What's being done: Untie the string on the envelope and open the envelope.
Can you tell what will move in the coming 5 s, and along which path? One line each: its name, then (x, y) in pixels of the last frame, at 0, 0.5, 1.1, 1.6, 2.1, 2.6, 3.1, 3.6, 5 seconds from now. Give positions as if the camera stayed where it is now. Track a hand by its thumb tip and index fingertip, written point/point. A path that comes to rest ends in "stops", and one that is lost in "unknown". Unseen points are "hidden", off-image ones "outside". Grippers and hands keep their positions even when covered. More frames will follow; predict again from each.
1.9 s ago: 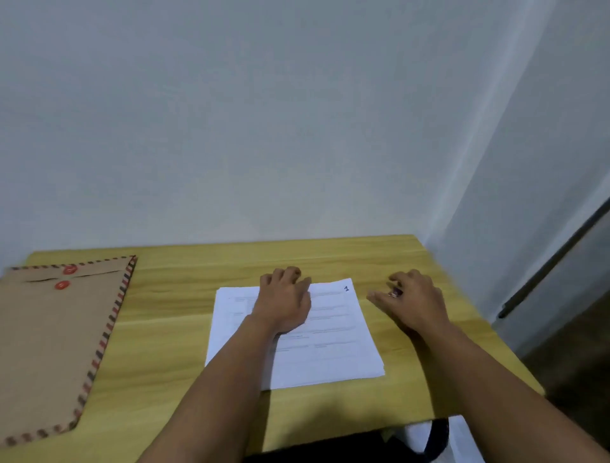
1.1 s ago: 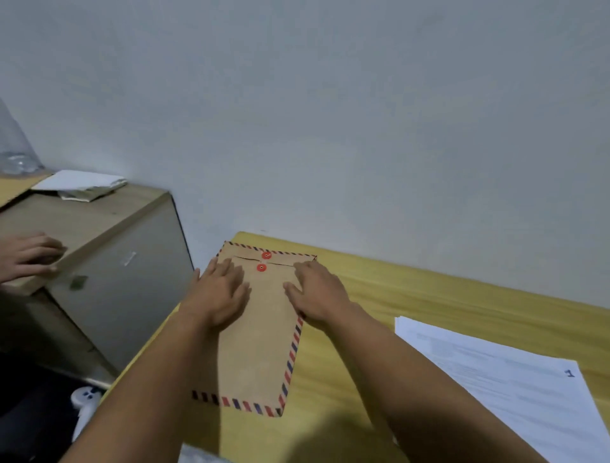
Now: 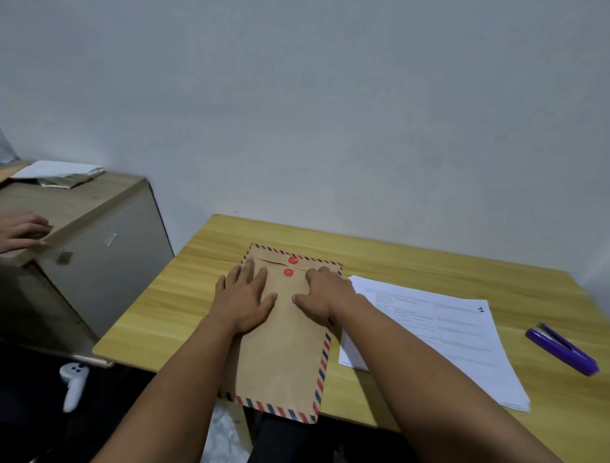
brown string-tie envelope with striped border: (281, 329) (285, 341) stops
left hand: (274, 291)/(264, 266) (263, 265)/(258, 249) stops
right hand: (293, 296)/(308, 278) (287, 259)/(291, 260) (272, 266)/(276, 267) (307, 263)/(305, 261) (299, 255)/(306, 256) (288, 243)/(286, 250) (294, 248)/(294, 253) (282, 266)/(280, 270) (307, 266)/(312, 268)

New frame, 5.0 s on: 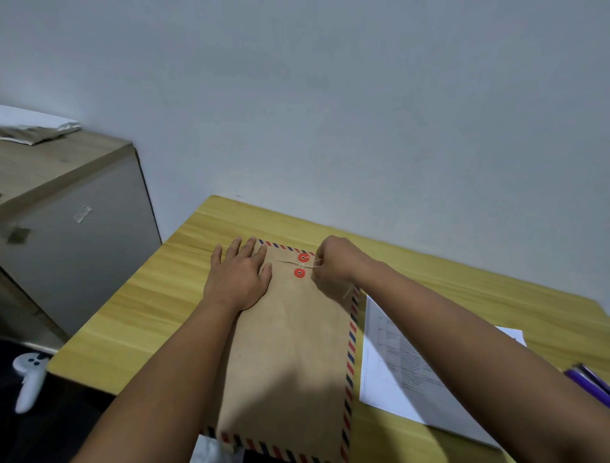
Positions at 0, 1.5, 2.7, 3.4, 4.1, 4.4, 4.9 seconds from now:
brown string-tie envelope with striped border: (287, 344) (286, 344) (284, 342) (273, 287) (277, 307) stops
left hand: (268, 263)/(263, 244) (267, 263)/(262, 245) (272, 265)/(266, 261) (326, 260)/(315, 251) (384, 328)/(369, 290) (386, 319)/(370, 284) (362, 310)/(362, 315)
right hand: (321, 271)/(326, 273) (308, 299)/(311, 299) (310, 265)/(309, 239) (373, 250)/(378, 262) (402, 318)/(395, 292) (404, 322)/(400, 295) (409, 320)/(404, 292)

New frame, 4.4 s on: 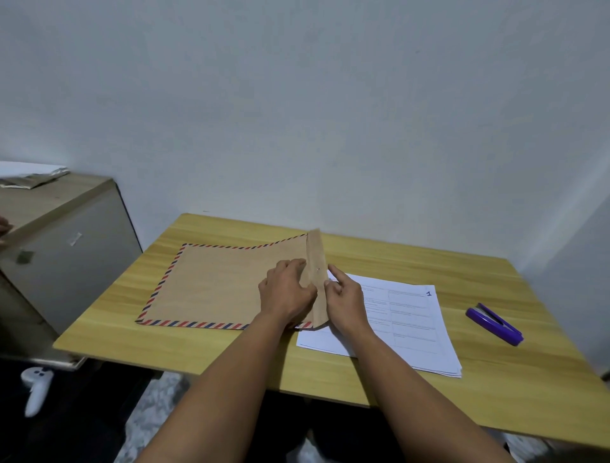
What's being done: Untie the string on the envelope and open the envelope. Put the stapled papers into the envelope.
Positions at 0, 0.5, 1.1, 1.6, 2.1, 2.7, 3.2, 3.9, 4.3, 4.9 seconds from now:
stack of white printed papers: (383, 320) (383, 320) (383, 320) (371, 319) (365, 319) (380, 227) (364, 268) (328, 265) (321, 263) (314, 263)
brown string-tie envelope with striped border: (230, 284) (229, 283) (226, 279) (223, 274) (225, 271) (220, 269) (221, 269) (248, 264) (240, 263) (241, 263)
left hand: (315, 284)/(304, 261) (294, 278)/(297, 283) (292, 284)/(292, 264) (290, 273)/(289, 255) (290, 267)/(289, 247) (291, 277)/(293, 262) (288, 283)/(288, 265) (307, 273)/(307, 261) (297, 284)/(301, 263) (303, 268)/(303, 253)
right hand: (331, 286)/(329, 267) (331, 282)/(330, 263) (335, 285)/(342, 269) (397, 323)/(443, 314) (414, 316)/(423, 319) (456, 217)/(456, 192) (428, 249)/(423, 225) (358, 251)/(365, 224) (346, 263)/(350, 235) (329, 271)/(312, 259)

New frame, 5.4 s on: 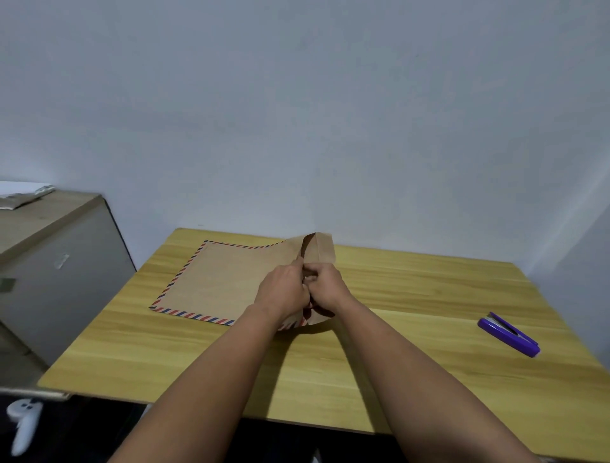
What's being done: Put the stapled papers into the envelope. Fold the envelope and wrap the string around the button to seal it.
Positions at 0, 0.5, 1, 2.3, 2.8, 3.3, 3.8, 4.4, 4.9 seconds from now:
brown string-tie envelope with striped border: (234, 282) (241, 289) (305, 344) (320, 347) stops
left hand: (299, 282)/(303, 264) (316, 293)/(314, 275) (308, 288)/(301, 266) (305, 290)/(300, 272) (304, 292)/(298, 273) (304, 292)/(297, 273) (305, 292)/(297, 273) (298, 288)/(288, 279) (289, 287)/(288, 270)
right hand: (312, 282)/(296, 271) (335, 305)/(334, 288) (366, 275)/(356, 273) (334, 284)/(341, 283) (325, 273)/(327, 268) (370, 226)/(366, 235) (331, 269)/(343, 278) (338, 292)/(339, 299) (318, 292)/(320, 298)

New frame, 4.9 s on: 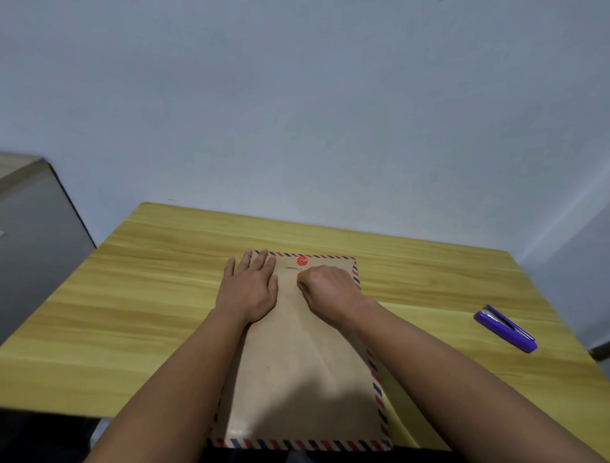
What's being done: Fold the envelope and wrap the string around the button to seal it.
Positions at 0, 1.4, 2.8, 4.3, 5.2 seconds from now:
right hand: (306, 280)/(308, 287) (297, 254)/(301, 259) (299, 278)/(308, 289) (295, 277)/(299, 285) (303, 246)/(306, 255)

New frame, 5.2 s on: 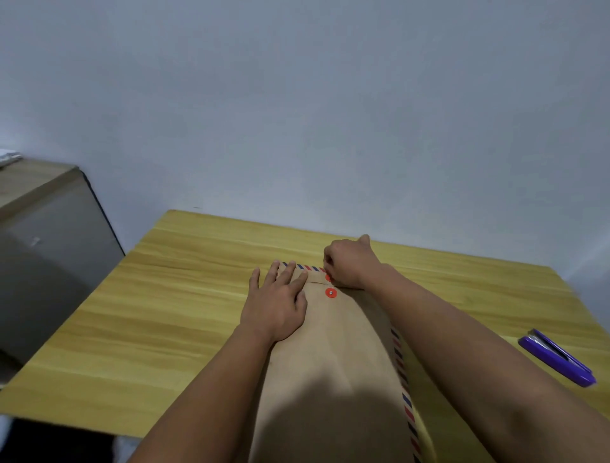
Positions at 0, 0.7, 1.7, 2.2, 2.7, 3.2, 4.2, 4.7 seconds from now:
brown string-tie envelope with striped border: (331, 365) (330, 362) (330, 366) (329, 366) (330, 365) (330, 365) (330, 365) (346, 359)
left hand: (301, 292)/(305, 269) (301, 291)/(304, 269) (301, 291)/(309, 272) (301, 292)/(309, 272) (302, 292)/(309, 271) (301, 291)/(310, 271) (301, 292)/(308, 271) (331, 292)/(318, 270)
right hand: (330, 258)/(333, 268) (343, 290)/(347, 301) (321, 270)/(323, 275) (323, 270)/(327, 274) (326, 266)/(326, 271) (323, 265)/(326, 269) (351, 273)/(355, 274) (401, 299)/(416, 301)

